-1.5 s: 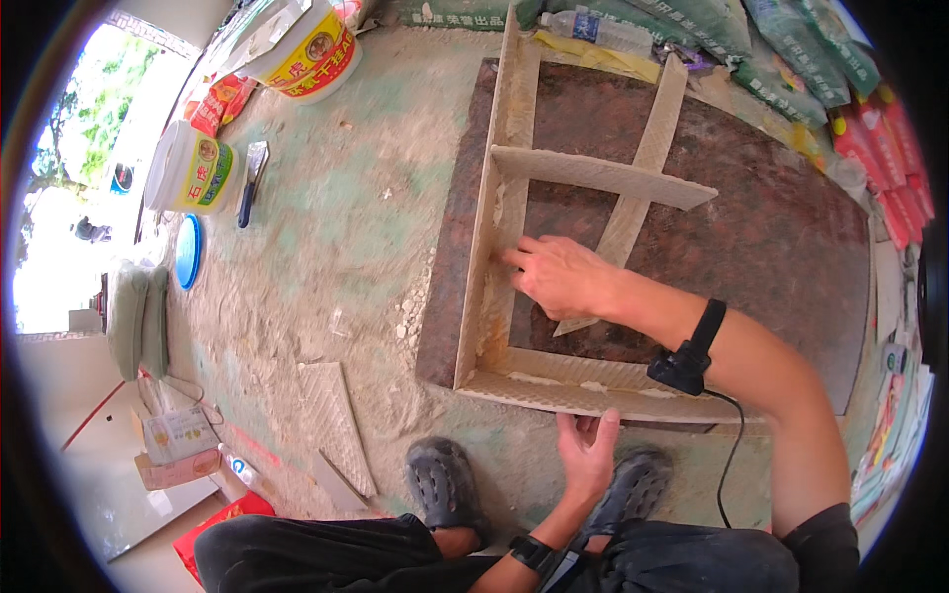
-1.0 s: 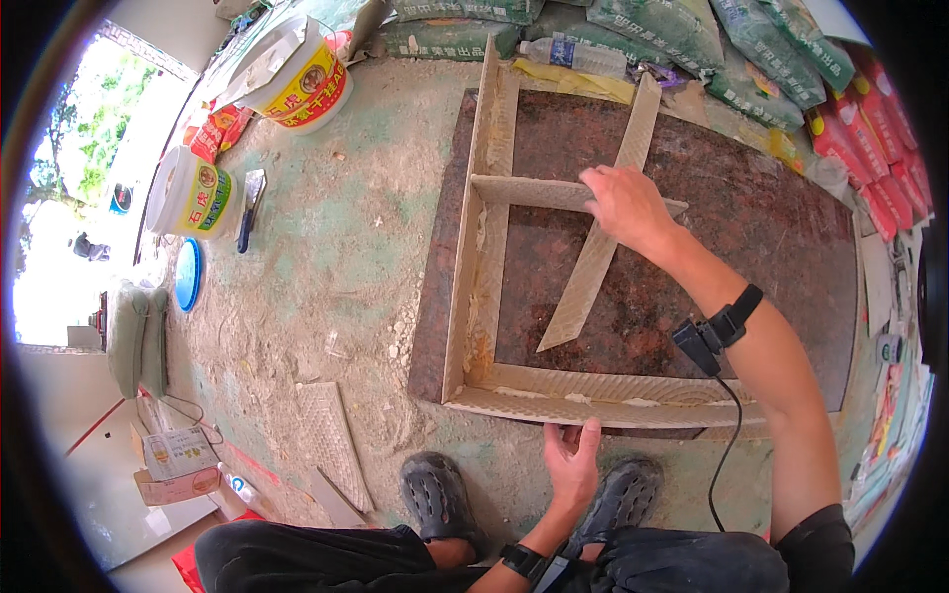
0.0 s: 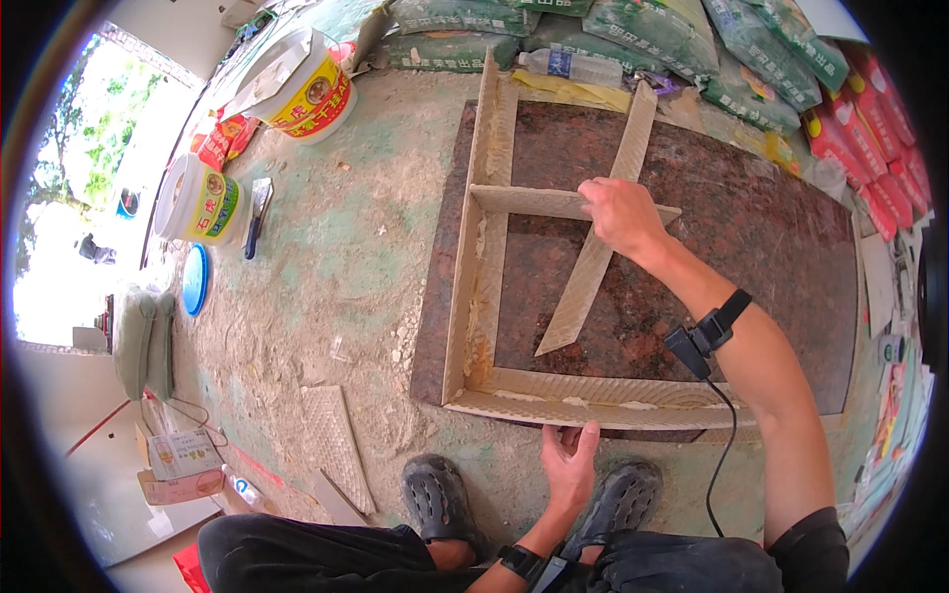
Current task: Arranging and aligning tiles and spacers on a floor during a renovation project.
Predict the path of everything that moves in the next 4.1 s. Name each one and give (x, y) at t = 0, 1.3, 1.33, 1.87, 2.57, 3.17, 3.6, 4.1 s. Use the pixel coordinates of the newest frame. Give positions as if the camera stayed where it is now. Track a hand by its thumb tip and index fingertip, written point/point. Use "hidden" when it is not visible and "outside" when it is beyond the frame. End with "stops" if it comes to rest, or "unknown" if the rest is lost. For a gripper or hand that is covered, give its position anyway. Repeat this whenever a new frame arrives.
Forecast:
rectangular speckled tile: (571, 205) (571, 215) (570, 214) (576, 213) (724, 277) (752, 352) (763, 333) (782, 320)
left hand: (591, 423)/(568, 404) (591, 425)/(571, 405) (591, 425)/(571, 405) (592, 422)/(571, 402) (544, 396)/(554, 399) (668, 362)/(668, 363) (665, 357)/(663, 375) (742, 442)/(739, 423)
right hand: (588, 205)/(600, 205) (596, 219)/(596, 219) (596, 219)/(596, 218) (597, 216)/(602, 213) (765, 299)/(769, 288) (789, 375)/(784, 357) (792, 318)/(778, 327) (808, 306)/(792, 314)

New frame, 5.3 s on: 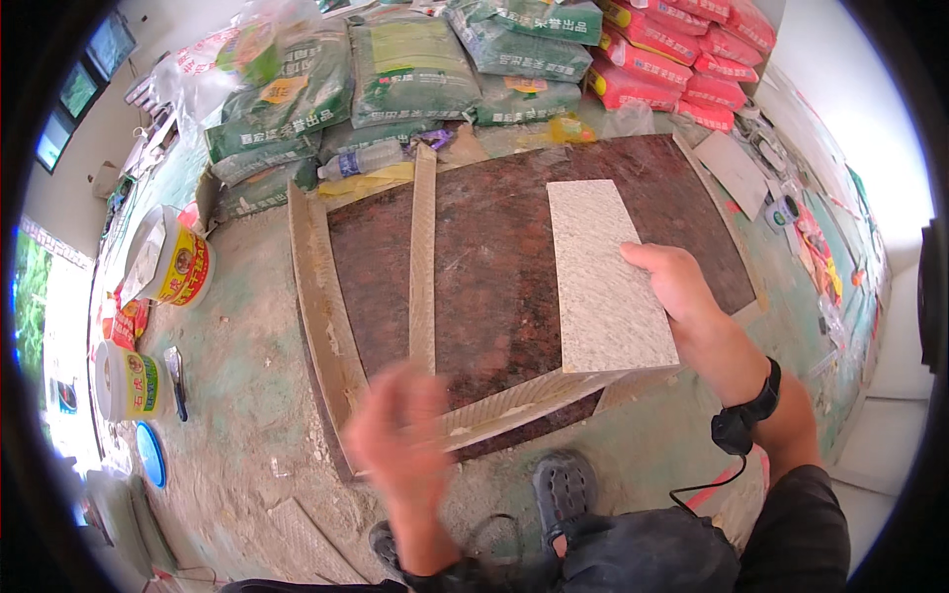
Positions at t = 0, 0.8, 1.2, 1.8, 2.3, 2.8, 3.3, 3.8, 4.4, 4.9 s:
rectangular speckled tile: (608, 277) (606, 280) (662, 262) (690, 266) (657, 261) (573, 255) (519, 291) (529, 288) (541, 289) (519, 303)
long narrow mitered tile strip: (423, 267) (423, 267) (423, 267) (437, 259) (495, 296) (511, 323) (499, 332) stops
left hand: (424, 379)/(410, 362) (557, 384)/(549, 383) (439, 296)/(408, 306) (428, 311)/(422, 286) (463, 331)/(474, 300) (476, 349)/(494, 321) (459, 330)/(448, 323) (540, 399)/(546, 414) (522, 433)/(541, 457) (523, 431)/(520, 420)
right hand: (624, 247)/(606, 260) (622, 254)/(610, 268) (683, 242)/(665, 249) (713, 247)/(704, 256) (679, 241)/(670, 249) (581, 242)/(594, 248) (525, 282)/(545, 284) (538, 271)/(551, 276) (544, 264)/(559, 273) (521, 291)/(542, 292)

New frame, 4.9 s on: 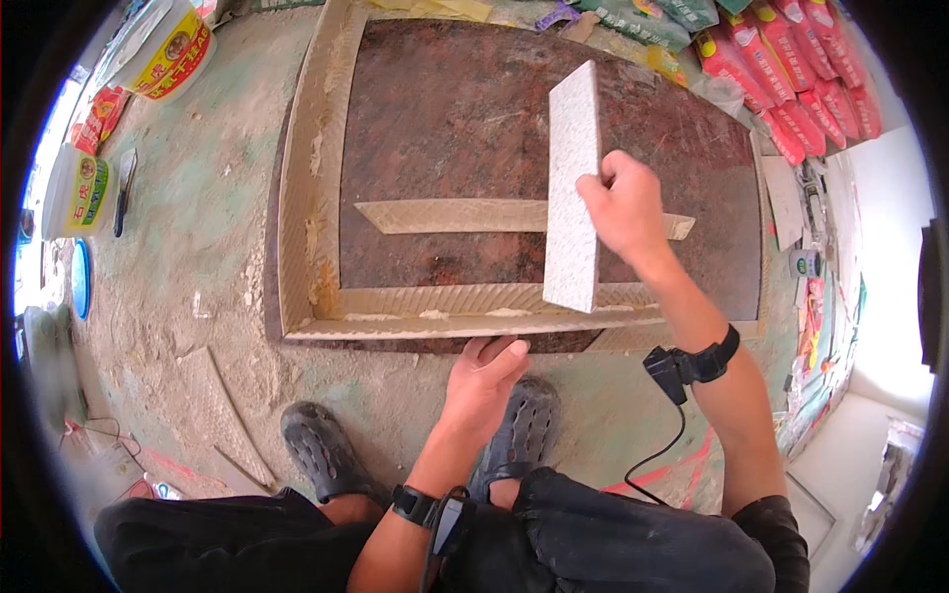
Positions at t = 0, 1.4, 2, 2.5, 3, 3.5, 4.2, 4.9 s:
rectangular speckled tile: (572, 188) (542, 205) (545, 207) (543, 206) (548, 206) (559, 189) (554, 193) (547, 196)
long narrow mitered tile strip: (529, 215) (529, 215) (529, 215) (529, 215) (529, 215) (528, 213) (525, 176) (524, 156)
left hand: (515, 341)/(506, 326) (505, 333)/(500, 312) (507, 334)/(500, 312) (510, 334)/(502, 315) (489, 218)/(469, 200) (465, 217)/(468, 203) (461, 183)/(461, 167) (458, 167)/(464, 153)
right hand: (583, 176)/(603, 189) (548, 209)/(565, 215) (550, 210)/(567, 219) (550, 209)/(567, 217) (556, 209)/(574, 216) (571, 191)/(589, 203) (562, 195)/(580, 206) (558, 199)/(575, 207)

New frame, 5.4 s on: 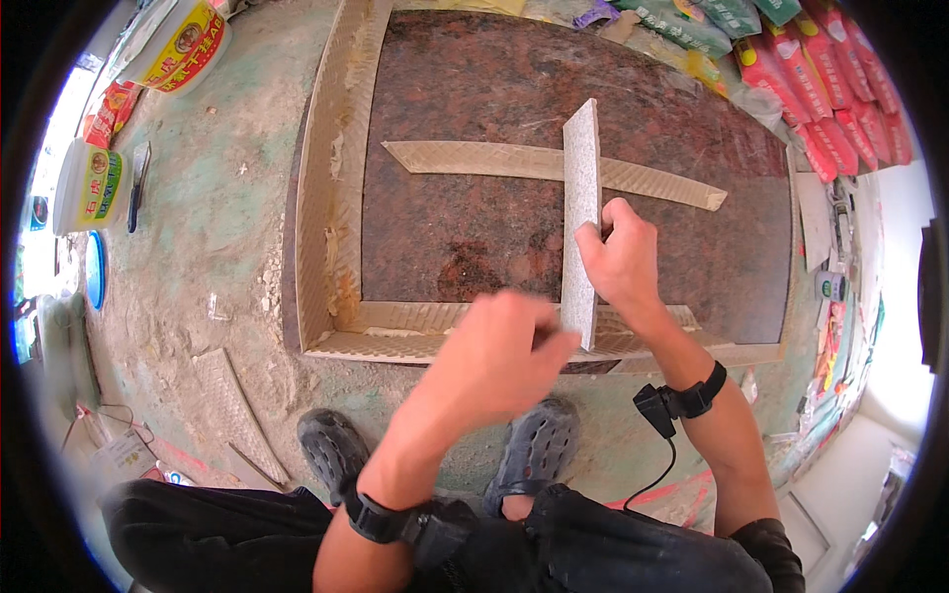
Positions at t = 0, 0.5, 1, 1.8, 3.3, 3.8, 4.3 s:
left hand: (566, 341)/(542, 344) (559, 376)/(543, 353) (544, 353)/(529, 328) (549, 348)/(532, 325) (542, 353)/(530, 331) stops
right hand: (588, 224)/(605, 233) (591, 226)/(609, 237) (592, 229)/(609, 240) (597, 232)/(617, 242) (591, 268)/(607, 282) (586, 270)/(603, 283) (585, 276)/(604, 289)

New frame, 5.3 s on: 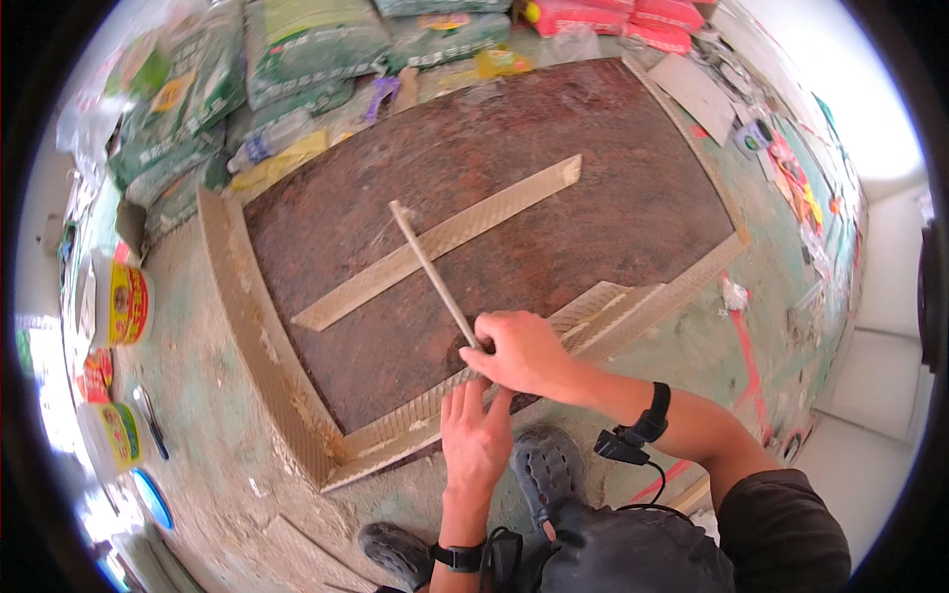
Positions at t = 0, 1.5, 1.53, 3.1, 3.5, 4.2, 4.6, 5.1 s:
rectangular speckled tile: (440, 283) (454, 296) (450, 296) (455, 298) (449, 298) (417, 285) (395, 269) (395, 268)
left hand: (503, 404)/(505, 386) (471, 432)/(471, 409) (467, 432)/(466, 410) (485, 418)/(488, 392) (514, 399)/(497, 380) (439, 370)/(438, 360) (392, 343)/(389, 339) (392, 355)/(380, 342)
right hand: (469, 351)/(489, 344) (701, 351)/(706, 355) (701, 351)/(706, 355) (706, 343)/(709, 347) (706, 332)/(709, 336) stops

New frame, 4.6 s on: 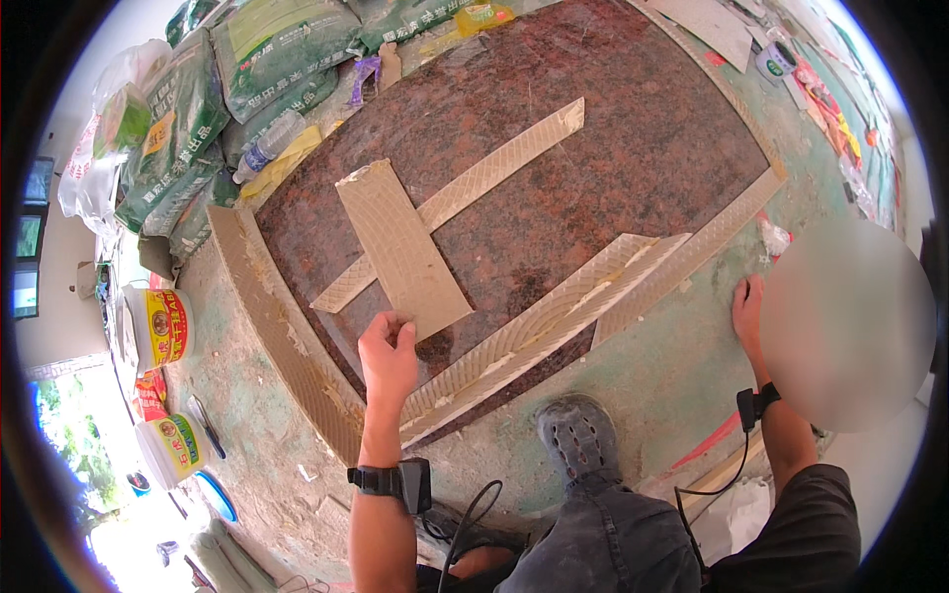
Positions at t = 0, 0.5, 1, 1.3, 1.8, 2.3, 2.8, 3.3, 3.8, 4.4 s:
left hand: (409, 324)/(407, 319) (412, 335)/(400, 323) (488, 383)/(445, 330) (533, 405)/(491, 329) (567, 379)/(536, 296) (562, 377)/(546, 296) (561, 377)/(544, 298) (563, 377)/(546, 300) (580, 350)/(540, 292) (471, 383)/(479, 371)
right hand: (742, 282)/(746, 284) (744, 283)/(748, 285) (742, 278)/(746, 282) (618, 366)/(619, 355) (558, 341)/(544, 325) (555, 345)/(546, 325) (555, 346)/(547, 318) (559, 345)/(548, 320) (599, 327)/(584, 317) (596, 309)/(580, 307)

